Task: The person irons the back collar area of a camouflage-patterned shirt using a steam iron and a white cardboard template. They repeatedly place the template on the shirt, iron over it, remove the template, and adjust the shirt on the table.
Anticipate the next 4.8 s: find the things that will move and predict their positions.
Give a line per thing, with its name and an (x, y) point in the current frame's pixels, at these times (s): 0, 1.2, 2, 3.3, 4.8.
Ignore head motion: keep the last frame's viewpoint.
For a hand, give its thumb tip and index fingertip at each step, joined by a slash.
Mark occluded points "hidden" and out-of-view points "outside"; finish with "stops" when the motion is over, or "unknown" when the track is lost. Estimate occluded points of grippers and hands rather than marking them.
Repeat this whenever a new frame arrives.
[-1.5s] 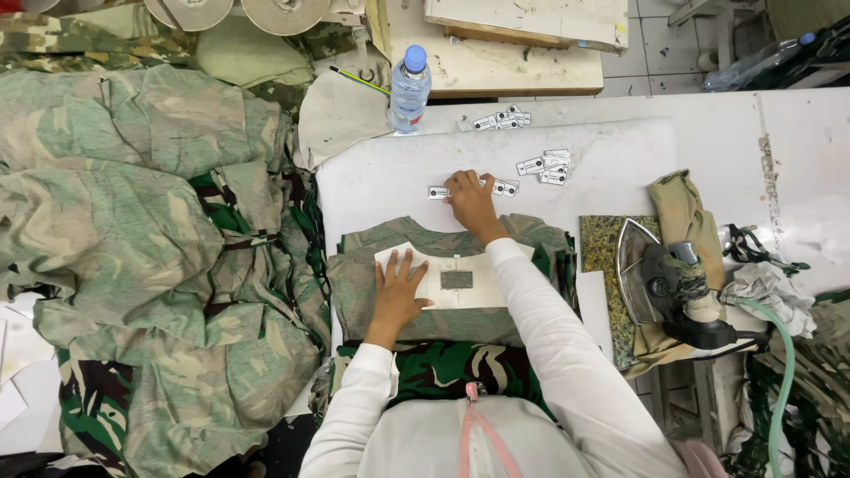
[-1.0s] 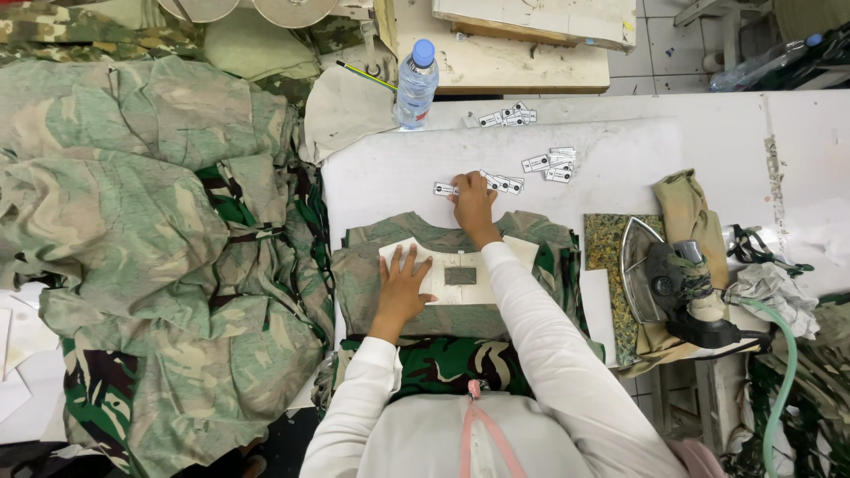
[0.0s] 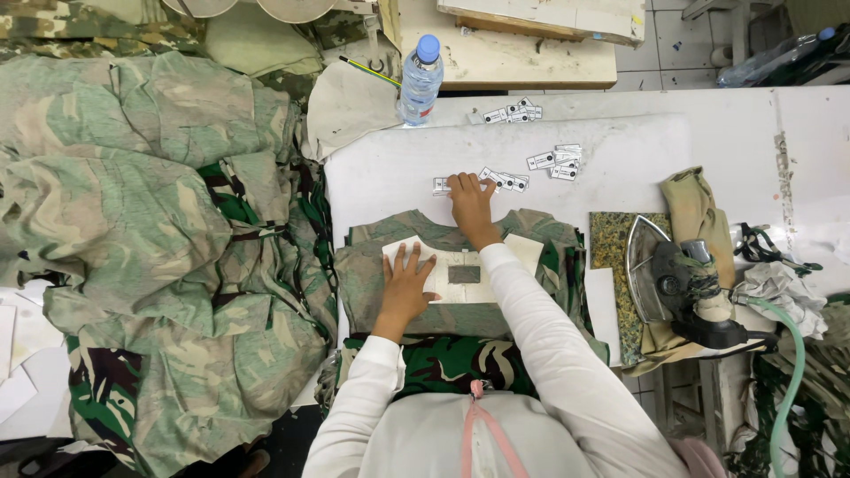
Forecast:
steam iron with green hose: (677, 281) (677, 281) (652, 278) (481, 268) (646, 263)
small white size label: (448, 185) (464, 272) (464, 274) hidden (483, 297)
camouflage shirt panel: (454, 365) (454, 365) (454, 365) (454, 365) (471, 381)
left hand: (437, 296)/(434, 260) (438, 298)/(450, 277) (434, 293)/(451, 271) (413, 286)/(383, 254) (428, 369)/(433, 371)
right hand: (452, 192)/(451, 187) (471, 275)/(485, 262) (652, 268)/(671, 251) (462, 249)/(478, 232) (454, 372)/(456, 357)

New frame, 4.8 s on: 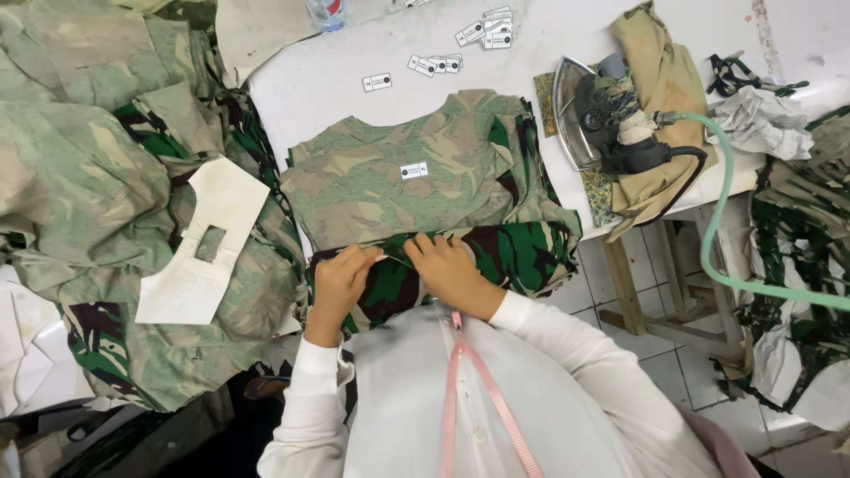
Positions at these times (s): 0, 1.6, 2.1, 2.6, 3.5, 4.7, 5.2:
white cardboard template: (207, 244) (184, 244) (276, 205) (410, 148) (402, 154) stops
camouflage shirt panel: (432, 266) (414, 186) stops
left hand: (375, 252)/(382, 255) (138, 300)/(135, 312) unknown
right hand: (414, 261)/(412, 245) (542, 272)/(525, 295) unknown

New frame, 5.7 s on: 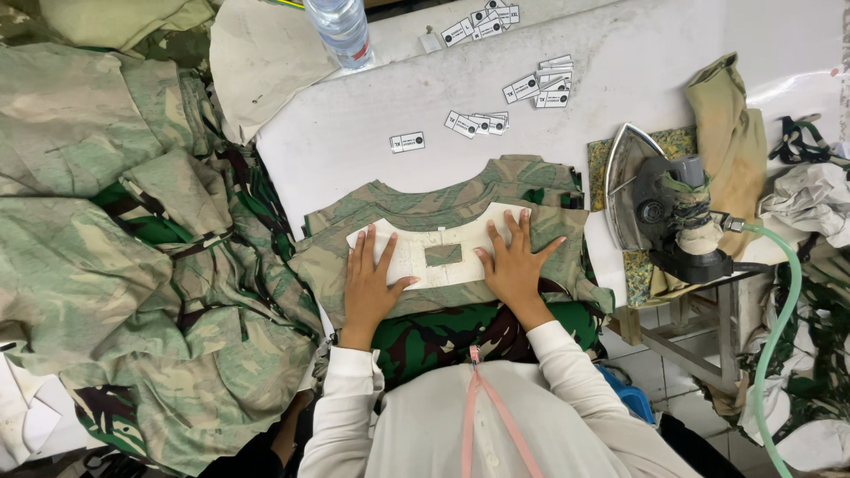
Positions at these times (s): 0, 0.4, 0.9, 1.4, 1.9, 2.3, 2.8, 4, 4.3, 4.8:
small white size label: (406, 142) (406, 142) (408, 147) (407, 145) (409, 142) (406, 146) (407, 145) (445, 258) stops
left hand: (417, 280)/(396, 235) (418, 283)/(406, 238) (414, 281)/(406, 238) (413, 283)/(406, 240) (413, 282)/(406, 239) (413, 281)/(406, 239) (413, 283)/(406, 240) (417, 284)/(431, 258) stops
right hand: (478, 247)/(489, 225) (471, 220)/(479, 203) (408, 143)/(436, 142) (409, 146)/(410, 135) (417, 140)/(411, 128) (412, 143)/(404, 131) (408, 144)/(407, 136) (454, 253)/(462, 242) (454, 253)/(464, 243) (651, 197)/(681, 175)

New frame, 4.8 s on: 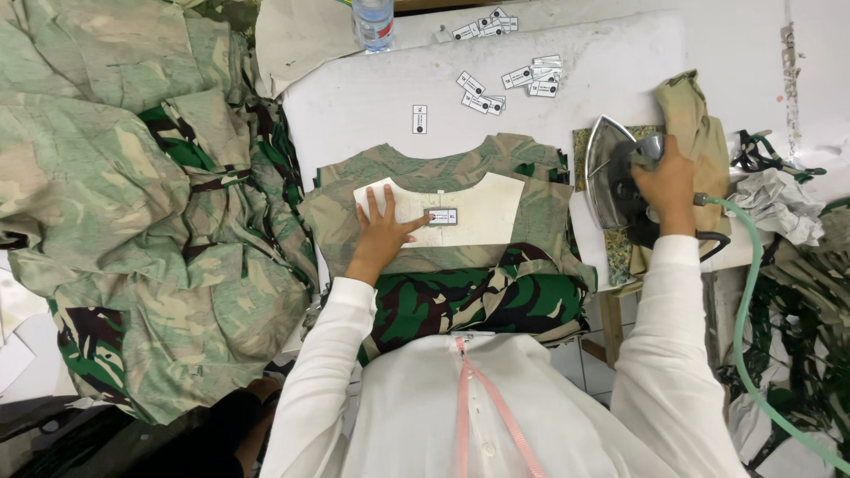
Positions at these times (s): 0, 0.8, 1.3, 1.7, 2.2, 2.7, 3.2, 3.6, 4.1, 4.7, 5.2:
white cardboard template: (440, 215) (440, 215) (416, 208) (286, 222) (228, 238) stops
steam iron with green hose: (637, 185) (454, 210) (440, 197) (646, 191) stops
camouflage shirt panel: (449, 303) (449, 303) (449, 303) (449, 303) (443, 304) (450, 315) (463, 311) (452, 223) (444, 216) (435, 214) (442, 218)
left hand: (412, 238)/(430, 212) (402, 221)/(380, 189) (377, 225)/(342, 202) (251, 274)/(193, 276) (408, 352)/(411, 329) (373, 336)/(386, 337) (438, 303)/(445, 280) (351, 182)/(355, 189) (378, 182)/(377, 136) (372, 203)/(361, 175) (171, 282)/(124, 304)
right hand: (628, 166)/(653, 148) (428, 203)/(442, 183) (418, 185)/(435, 165) (639, 147)/(667, 145) (501, 284)/(499, 244) (554, 308)/(569, 318) (592, 334)/(618, 365) (542, 174)/(558, 186) (510, 169)/(512, 154) (475, 195)/(470, 167) (440, 237)/(423, 215)

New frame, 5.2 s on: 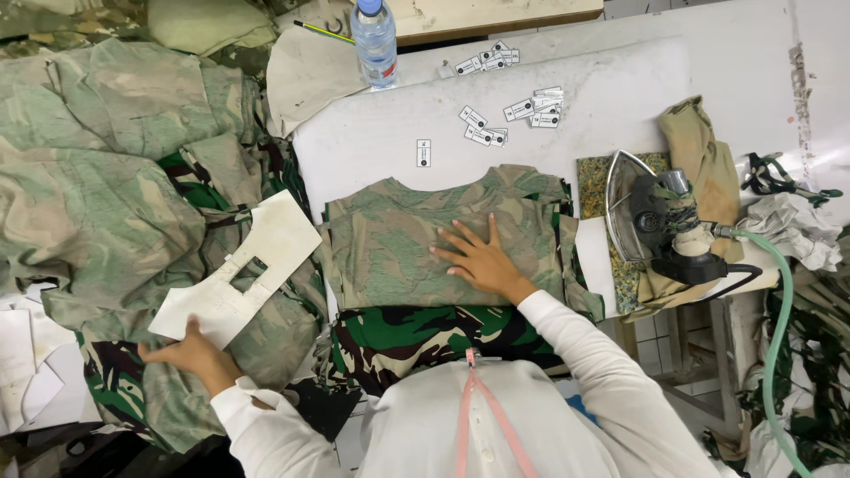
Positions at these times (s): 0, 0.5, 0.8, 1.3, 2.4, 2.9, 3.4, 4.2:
white cardboard template: (243, 275) (364, 269) (446, 250) stops
small white size label: (424, 153) (424, 153) (424, 153) (424, 153) (424, 153) (424, 153) (424, 153) (443, 154)
left hand: (191, 319)/(148, 342) (314, 279)/(305, 273) (392, 234)/(378, 223) (421, 254)/(416, 226) (429, 264)/(417, 226) stops
right hand: (449, 273)/(431, 252) (522, 206)/(535, 177) (534, 236)/(549, 211) (494, 238)/(498, 215) (492, 237)/(500, 217) (493, 235)/(499, 214) (494, 237)/(494, 215) (439, 166)/(441, 151)

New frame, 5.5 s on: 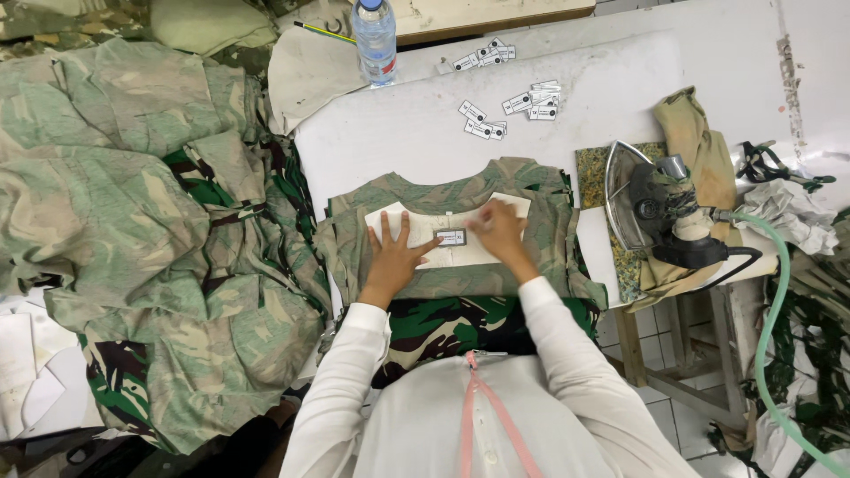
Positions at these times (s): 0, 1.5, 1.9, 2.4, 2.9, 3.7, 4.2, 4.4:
white cardboard template: (448, 238) (448, 238) (413, 240) (250, 272) stops
steam iron with green hose: (659, 207) (446, 210) (570, 219) (647, 200) stops
camouflage shirt panel: (456, 327) (456, 327) (456, 327) (456, 327) (455, 327) (473, 328) (458, 245) (455, 241)
left hand: (427, 260)/(440, 238) (399, 244)/(376, 226) (362, 255)/(325, 231) (387, 356)/(381, 358) (400, 362)/(397, 369) (374, 329)/(388, 315) (379, 215)/(378, 203) (379, 217)/(380, 193)
right hand: (475, 223)/(488, 214) (422, 192)/(440, 183) (559, 190)/(585, 177) (526, 330)/(534, 311) (553, 297)/(548, 305) (586, 311)/(573, 309) (538, 201)/(530, 193) (529, 187)/(519, 182)

